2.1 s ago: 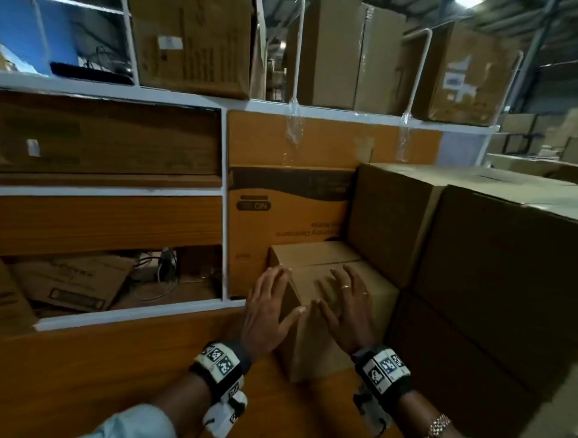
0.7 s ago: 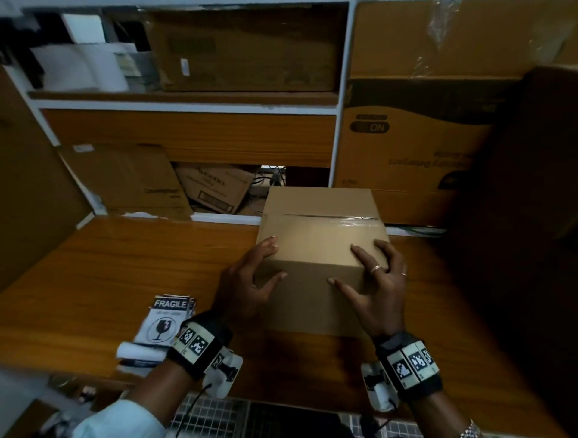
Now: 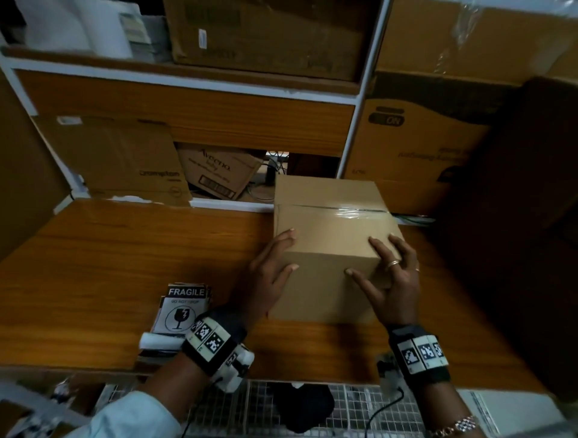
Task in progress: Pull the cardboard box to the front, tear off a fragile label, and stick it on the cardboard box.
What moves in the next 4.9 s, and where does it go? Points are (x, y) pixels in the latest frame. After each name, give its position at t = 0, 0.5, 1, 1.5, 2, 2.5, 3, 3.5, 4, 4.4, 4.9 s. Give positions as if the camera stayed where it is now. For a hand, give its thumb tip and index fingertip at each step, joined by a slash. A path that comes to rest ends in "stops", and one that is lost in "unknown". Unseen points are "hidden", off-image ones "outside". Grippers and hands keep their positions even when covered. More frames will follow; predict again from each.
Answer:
fragile label: (179, 318) (179, 318) (179, 318) (177, 316) (185, 317) (187, 314) (196, 291) (196, 309) (197, 324) (210, 330) (215, 339)
left hand: (294, 265)/(293, 239) (291, 275)/(288, 235) (187, 314)/(176, 283) (149, 306)/(147, 282) (156, 307)/(156, 285) (160, 310)/(162, 283) (154, 295)/(153, 282) (168, 330)/(175, 314) (170, 324)/(173, 319) (163, 303)/(163, 290) (200, 301)/(202, 288)
right hand: (352, 273)/(372, 241) (349, 275)/(371, 241) (276, 308)/(280, 286) (193, 300)/(203, 289) (195, 297)/(205, 294) (203, 294)/(201, 295) (217, 275)/(222, 273) (216, 284)/(220, 285) (220, 297)/(221, 296) (228, 301)/(232, 298) (230, 307)/(241, 301)

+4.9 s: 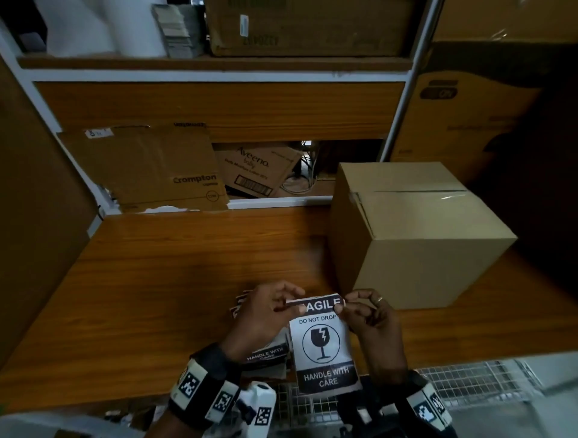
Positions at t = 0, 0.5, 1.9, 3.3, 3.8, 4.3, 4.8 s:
fragile label: (322, 344) (397, 377) (409, 357) (419, 391) (408, 375) (402, 373) (402, 361)
left hand: (305, 308)/(304, 295) (356, 319)/(357, 322) (403, 333)/(412, 342) (399, 334)/(406, 348) (389, 320)/(394, 329) (405, 328)/(406, 334) (391, 324)/(392, 317)
right hand: (340, 310)/(348, 301) (411, 335)/(416, 326) (417, 359)/(419, 343) (426, 357)/(427, 359) (416, 358)/(425, 355) (419, 348)/(429, 323) (424, 344)/(421, 347)

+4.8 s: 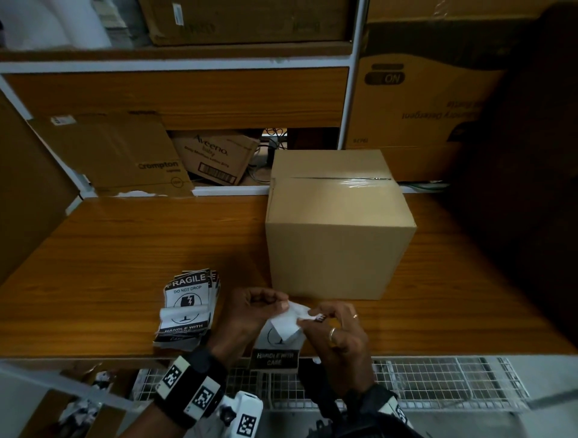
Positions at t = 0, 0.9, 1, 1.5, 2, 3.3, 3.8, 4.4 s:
fragile label: (281, 341) (283, 341) (280, 341) (273, 333) (274, 329) (234, 348) (244, 306) (300, 294)
white label backing paper: (285, 317) (253, 300) (252, 299) (253, 288) (249, 279) (132, 313) (123, 309) (123, 309)
left hand: (285, 306)/(285, 300) (233, 273)/(232, 269) (232, 273)/(232, 266) (251, 298)/(239, 259) (243, 287)/(231, 251) (123, 319)/(115, 280) (129, 297)/(120, 268) (252, 272)/(247, 236)
right hand: (303, 326)/(301, 329) (290, 365)/(292, 349) (289, 361)/(291, 347) (290, 351)/(284, 348) (301, 351)/(293, 348) (247, 320)/(230, 308) (257, 318)/(269, 272) (323, 282)/(315, 276)

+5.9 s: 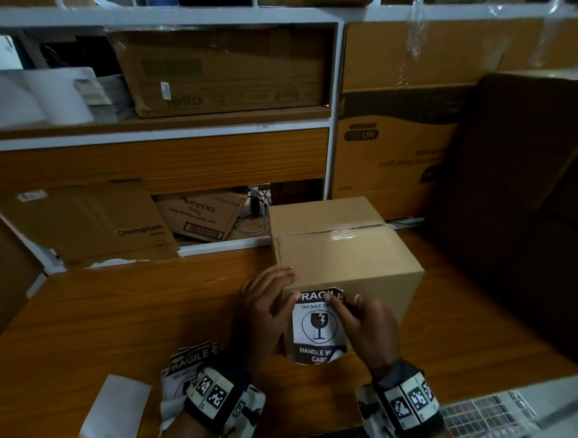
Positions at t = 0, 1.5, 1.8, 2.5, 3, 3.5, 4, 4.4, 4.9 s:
fragile label: (319, 326) (317, 321) (313, 309) (314, 308) (314, 307) (313, 306) (314, 306) (319, 306) (322, 307)
left hand: (297, 292)/(296, 276) (296, 289)/(293, 270) (308, 324)/(289, 271) (308, 330)/(290, 272) (303, 335)/(289, 271) (322, 331)/(288, 271) (305, 336)/(288, 271) (298, 302)/(288, 270) (301, 296)/(287, 268)
right hand: (329, 299)/(338, 320) (336, 280)/(350, 260) (334, 300)/(354, 259) (328, 320)/(360, 262) (310, 317)/(354, 261) (330, 327)/(353, 264) (328, 327)/(352, 264) (331, 301)/(349, 265) (340, 284)/(356, 264)

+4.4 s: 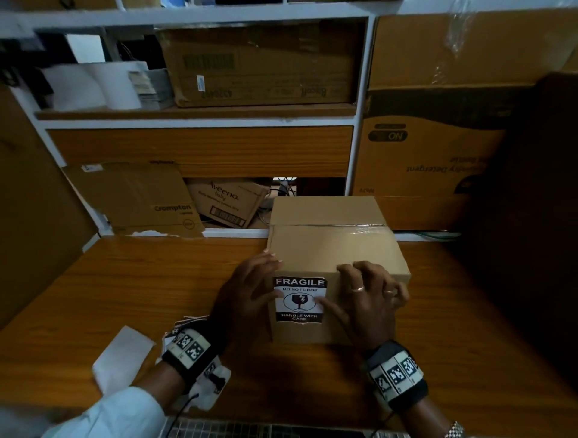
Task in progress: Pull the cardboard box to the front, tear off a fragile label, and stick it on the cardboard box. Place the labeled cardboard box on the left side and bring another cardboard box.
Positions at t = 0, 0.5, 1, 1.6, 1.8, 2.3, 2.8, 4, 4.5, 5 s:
taped cardboard box: (334, 266) (334, 266) (334, 266) (331, 270) (331, 269) (307, 254) (190, 229) (80, 233) (89, 235) (89, 235)
fragile label: (300, 299) (301, 300) (301, 298) (300, 300) (301, 299) (276, 286) (140, 253) (22, 249) (26, 253) (26, 253)
left hand: (283, 292)/(279, 260) (288, 288)/(278, 258) (286, 313)/(274, 261) (273, 271)/(275, 258) (289, 292)/(282, 252) (258, 277)/(253, 238) (118, 247)/(106, 207) outside (73, 287)/(67, 261) (275, 376)/(279, 352)
right hand: (318, 298)/(342, 266) (327, 282)/(349, 265) (309, 315)/(352, 259) (350, 278)/(367, 264) (361, 298)/(371, 258) (350, 286)/(352, 242) (221, 243)/(214, 204) (82, 248)/(63, 217) (132, 274)/(131, 260) (341, 377)/(339, 364)

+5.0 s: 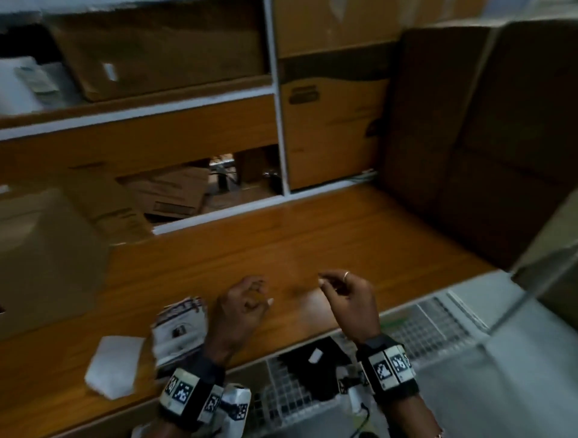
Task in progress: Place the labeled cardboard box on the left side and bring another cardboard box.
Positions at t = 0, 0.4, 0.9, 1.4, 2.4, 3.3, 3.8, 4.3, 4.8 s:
taped cardboard box: (526, 101) (526, 101) (526, 101) outside outside (350, 264) (311, 227) (309, 217) (309, 217)
left hand: (272, 301)/(269, 283) (373, 258)/(377, 239) (544, 173)/(537, 143) outside (547, 197)/(566, 136) (319, 331)/(307, 281) (292, 299)/(293, 263) (264, 315)/(257, 281) (146, 330)/(135, 311)
right hand: (321, 282)/(317, 274) (449, 242)/(456, 224) outside outside outside (389, 307)/(406, 240) (361, 277)/(357, 233) (347, 292)/(344, 262) (204, 322)/(211, 315)

